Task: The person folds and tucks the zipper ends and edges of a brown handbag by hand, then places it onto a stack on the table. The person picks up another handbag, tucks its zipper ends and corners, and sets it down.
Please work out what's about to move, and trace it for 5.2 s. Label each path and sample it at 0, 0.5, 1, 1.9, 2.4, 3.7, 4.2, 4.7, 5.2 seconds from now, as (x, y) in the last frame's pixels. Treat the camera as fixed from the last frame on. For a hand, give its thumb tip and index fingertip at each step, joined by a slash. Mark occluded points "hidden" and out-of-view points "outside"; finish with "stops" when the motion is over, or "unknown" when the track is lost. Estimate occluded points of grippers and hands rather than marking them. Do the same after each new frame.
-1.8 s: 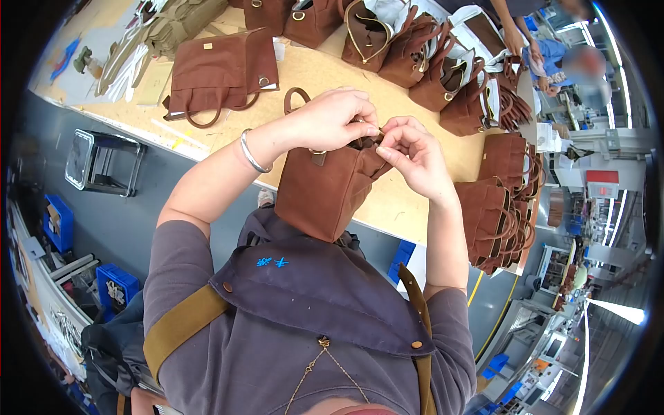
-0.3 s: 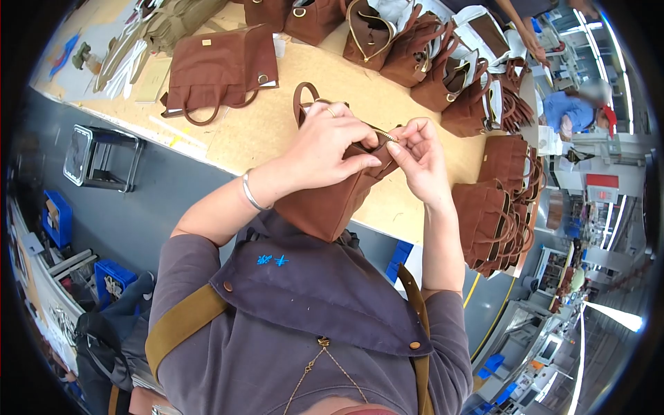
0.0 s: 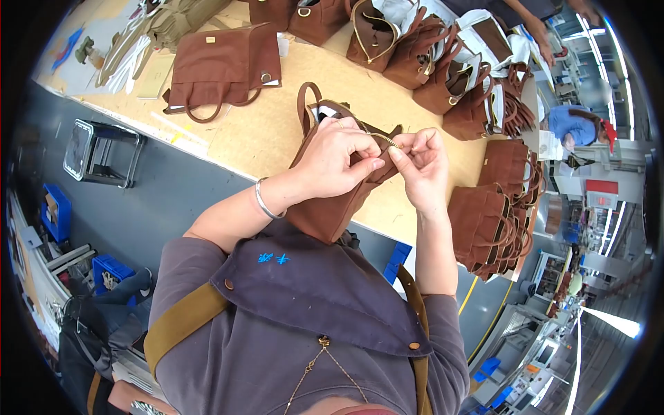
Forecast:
brown handbag: (332, 185) (343, 184) (354, 136) (365, 140) (376, 177) (371, 175) stops
left hand: (379, 167)/(368, 161) (368, 148)/(361, 137) (330, 181)/(328, 170) (335, 180)/(347, 183) (374, 171)/(375, 162) (361, 169)/(364, 161) (368, 163)/(372, 155) (375, 164)/(366, 153) (375, 161)/(368, 157)
right hand: (389, 152)/(412, 145) (381, 160)/(398, 148) (392, 175)/(400, 164) (357, 186)/(363, 181) (391, 174)/(391, 170) (377, 182)/(382, 178) (396, 159)/(395, 160) (390, 161)/(389, 161) (394, 165)/(390, 162)

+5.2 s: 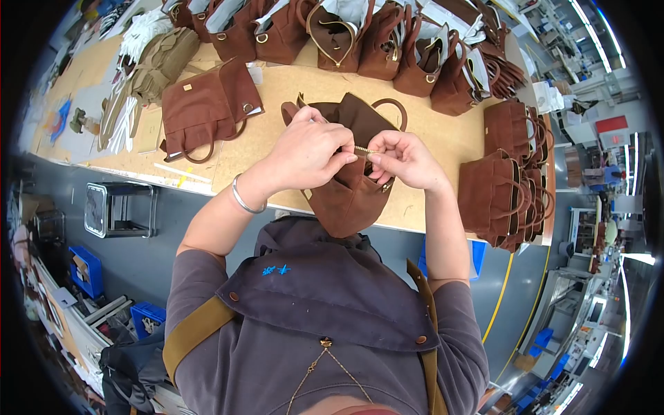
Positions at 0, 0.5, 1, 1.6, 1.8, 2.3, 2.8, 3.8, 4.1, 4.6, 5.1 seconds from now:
brown handbag: (348, 174) (348, 175) (347, 176) (347, 177) (347, 176) (348, 173) (346, 174) (330, 173) (330, 176) (325, 173) (322, 176)
left hand: (348, 158)/(340, 157) (354, 161)/(342, 157) (355, 163)/(342, 159) (356, 165)/(342, 161) (358, 158)/(344, 155) (343, 159)/(343, 156) (342, 162)/(342, 157) (329, 180)/(344, 163) (329, 176)/(333, 170) (316, 174)/(314, 168) (315, 181)/(315, 176)
right hand: (370, 157)/(367, 156) (370, 159)/(368, 159) (369, 160)/(369, 161) (369, 161)/(368, 161) (369, 162)/(367, 161) (362, 175)/(370, 167) (354, 173)/(359, 171) (353, 189)/(358, 176) (360, 176)/(358, 173) (359, 173)/(353, 169) (353, 187)/(349, 181)

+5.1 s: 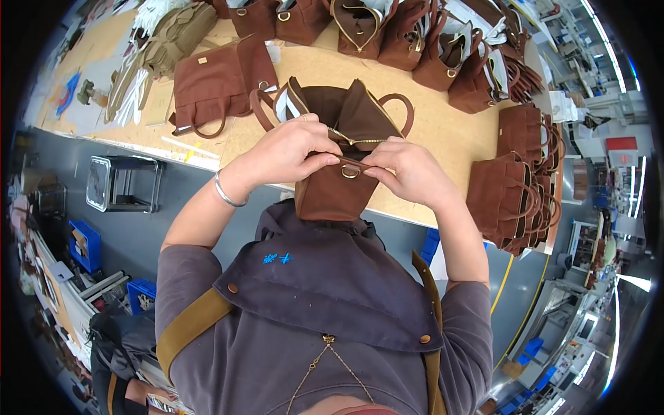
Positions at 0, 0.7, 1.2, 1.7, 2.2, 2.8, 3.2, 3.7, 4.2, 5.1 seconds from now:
brown handbag: (338, 159) (341, 164) (340, 166) (349, 166) (366, 131) (438, 163) (481, 189) (465, 184) stops
brown handbag: (221, 83) (221, 83) (221, 83) (221, 83) (221, 83) (221, 83) (221, 83) (218, 82) (215, 64) (299, 125)
left hand: (333, 162)/(333, 157) (341, 163)/(339, 156) (343, 157)/(346, 146) (362, 142)/(374, 128) (330, 164)/(338, 139) (430, 218)/(451, 181) (400, 214)/(409, 205) (246, 120)/(239, 99) (211, 62)/(211, 64) (263, 133)/(255, 113)
right hand: (371, 172)/(368, 165) (368, 160)/(367, 157) (355, 161)/(358, 157) (365, 160)/(370, 156) (409, 173)/(426, 161) (440, 153)/(433, 145) (508, 200)/(516, 199) (479, 165)/(488, 159) (272, 161)/(280, 130) (338, 146)/(333, 129)

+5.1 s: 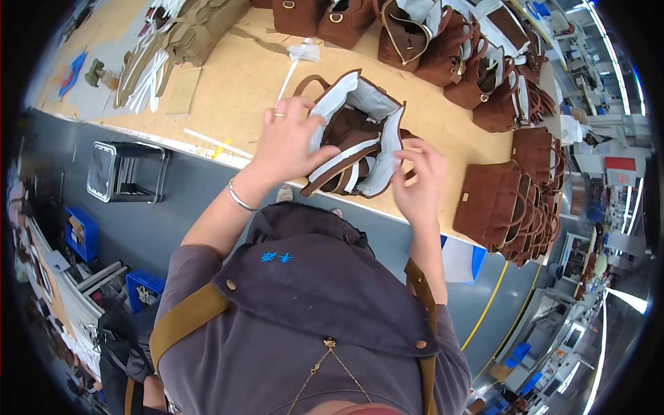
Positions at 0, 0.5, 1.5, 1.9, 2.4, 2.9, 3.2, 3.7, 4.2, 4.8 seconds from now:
brown handbag: (353, 137) (351, 134) (351, 139) (352, 138) (352, 139) (351, 139) (353, 138) (354, 132) (347, 164) (347, 166)
left hand: (328, 146)/(320, 123) (326, 178)/(327, 161) (343, 124)/(340, 114) (334, 170)/(339, 154) (338, 140)/(341, 143) (360, 151)/(335, 152) (334, 129)/(336, 121) (352, 189)/(352, 183) (362, 172)/(355, 167) (359, 180)/(357, 172)
right hand: (398, 166)/(399, 151) (350, 198)/(345, 177) (366, 161)/(365, 161) (367, 175)/(368, 169) (364, 172)/(368, 170) (363, 173)/(368, 169) (359, 178)/(366, 175) (364, 164)/(368, 164) (374, 151)/(370, 149) (380, 154)/(372, 150)

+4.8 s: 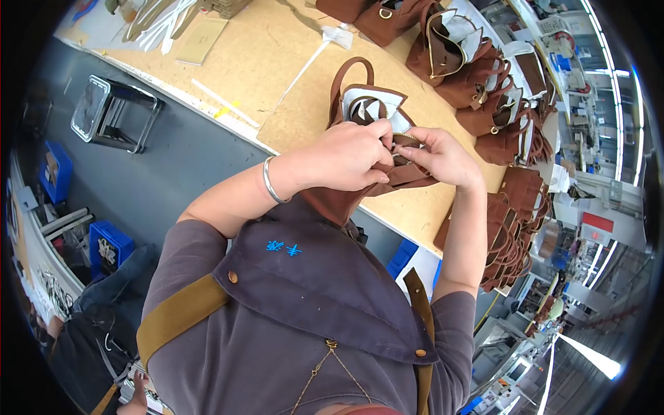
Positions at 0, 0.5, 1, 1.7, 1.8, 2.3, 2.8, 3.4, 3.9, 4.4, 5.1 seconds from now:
left hand: (381, 179)/(381, 170) (383, 167)/(374, 162) (384, 166)/(374, 164) (383, 163)/(374, 160) (383, 164)/(374, 160) (382, 165)/(373, 158) (384, 163)/(375, 156) (384, 168)/(384, 154) (388, 151)/(384, 137) (403, 139)/(392, 139) (397, 139)/(391, 139)
right hand: (403, 157)/(395, 151) (402, 158)/(391, 154) (403, 158)/(393, 154) (400, 166)/(394, 161) (397, 168)/(394, 160) (397, 166)/(391, 158) (397, 165)/(392, 158) (396, 165)/(391, 157) (403, 156)/(414, 147) (407, 153)/(413, 151) (404, 153)/(412, 153)

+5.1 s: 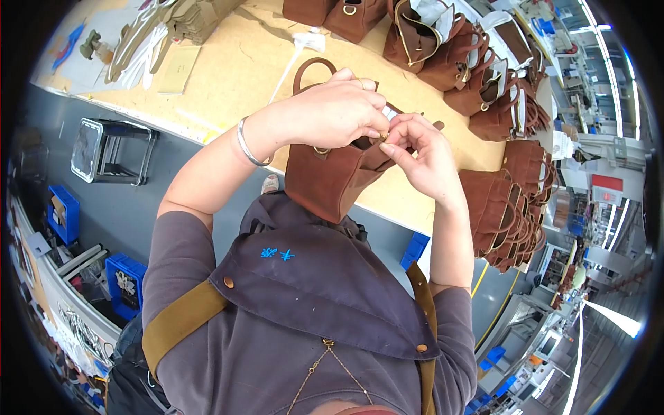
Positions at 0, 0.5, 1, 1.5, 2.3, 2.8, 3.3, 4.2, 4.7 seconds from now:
brown handbag: (337, 161) (338, 159) (350, 157) (339, 156) (352, 127) (355, 128) (363, 152) stops
left hand: (372, 136)/(367, 137) (373, 143)/(364, 138) (375, 157)/(367, 153) (318, 116)/(336, 107) (347, 158)/(356, 139) (336, 167)/(343, 153) (359, 161)/(358, 155) (356, 148)/(354, 138) (361, 148)/(355, 140)
right hand: (384, 149)/(391, 147) (386, 149)/(393, 146) (393, 150)/(411, 137) (376, 170)/(388, 133) (402, 167)/(397, 164) (347, 169)/(350, 162) (376, 163)/(379, 160) (381, 162)/(374, 155) (371, 164)/(373, 161)

